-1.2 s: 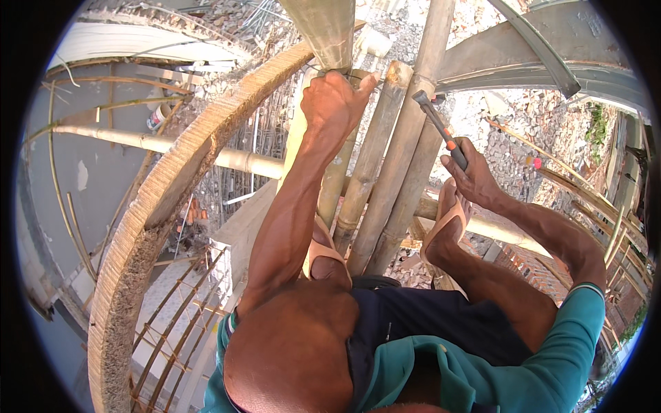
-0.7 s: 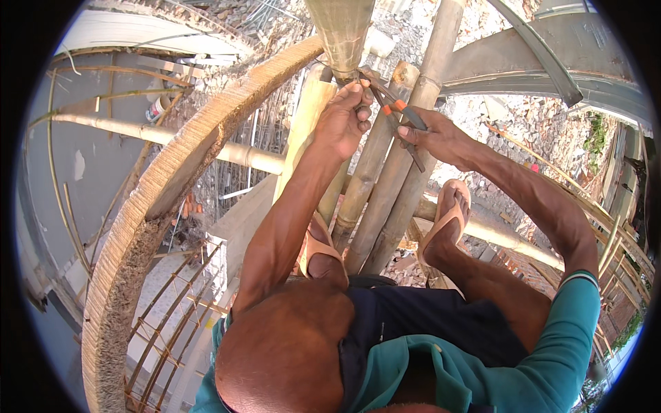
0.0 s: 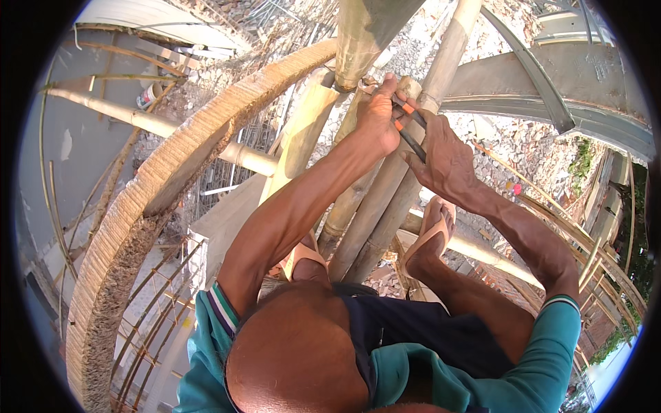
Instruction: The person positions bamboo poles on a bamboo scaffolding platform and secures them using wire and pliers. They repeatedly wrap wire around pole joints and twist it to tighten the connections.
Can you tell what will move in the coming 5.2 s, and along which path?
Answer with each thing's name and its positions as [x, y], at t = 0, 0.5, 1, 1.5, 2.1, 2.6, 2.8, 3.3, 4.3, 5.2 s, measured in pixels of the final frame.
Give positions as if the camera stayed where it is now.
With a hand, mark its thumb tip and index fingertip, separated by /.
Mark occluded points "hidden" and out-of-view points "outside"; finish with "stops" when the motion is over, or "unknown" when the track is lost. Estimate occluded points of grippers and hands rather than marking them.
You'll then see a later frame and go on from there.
pliers with orange and black handles: [403, 115] [396, 108] [412, 114] [410, 112] [418, 122] [392, 124] [386, 121] [410, 117] [412, 110] [418, 105]
left hand: [392, 76]/[394, 87] [386, 71]/[382, 86] [400, 71]/[401, 88] [398, 70]/[399, 90] [398, 67]/[404, 84] [401, 78]/[387, 90] [401, 75]/[389, 90] [404, 77]/[405, 92] [399, 84]/[397, 93] [369, 89]/[348, 91]
right hand: [419, 148]/[423, 118] [404, 152]/[422, 156] [429, 149]/[442, 139] [422, 125]/[414, 151] [429, 150]/[430, 138] [408, 129]/[384, 141] [394, 140]/[379, 153] [415, 156]/[429, 155] [427, 138]/[416, 138] [439, 133]/[447, 124]

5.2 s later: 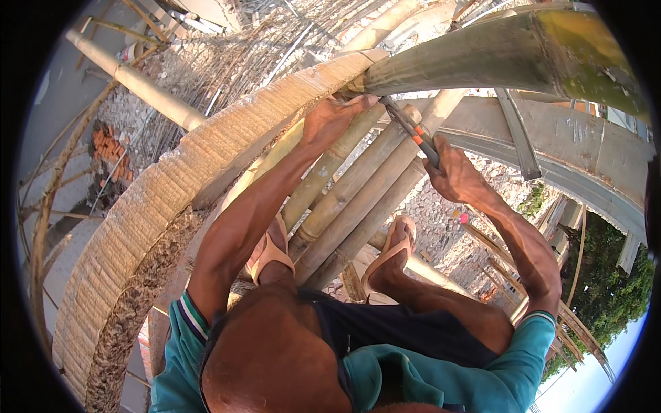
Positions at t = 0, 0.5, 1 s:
left hand: [378, 108]/[352, 103] [376, 102]/[348, 85] [311, 139]/[290, 113]
right hand: [428, 163]/[436, 156] [439, 159]/[444, 145] [427, 163]/[427, 130]

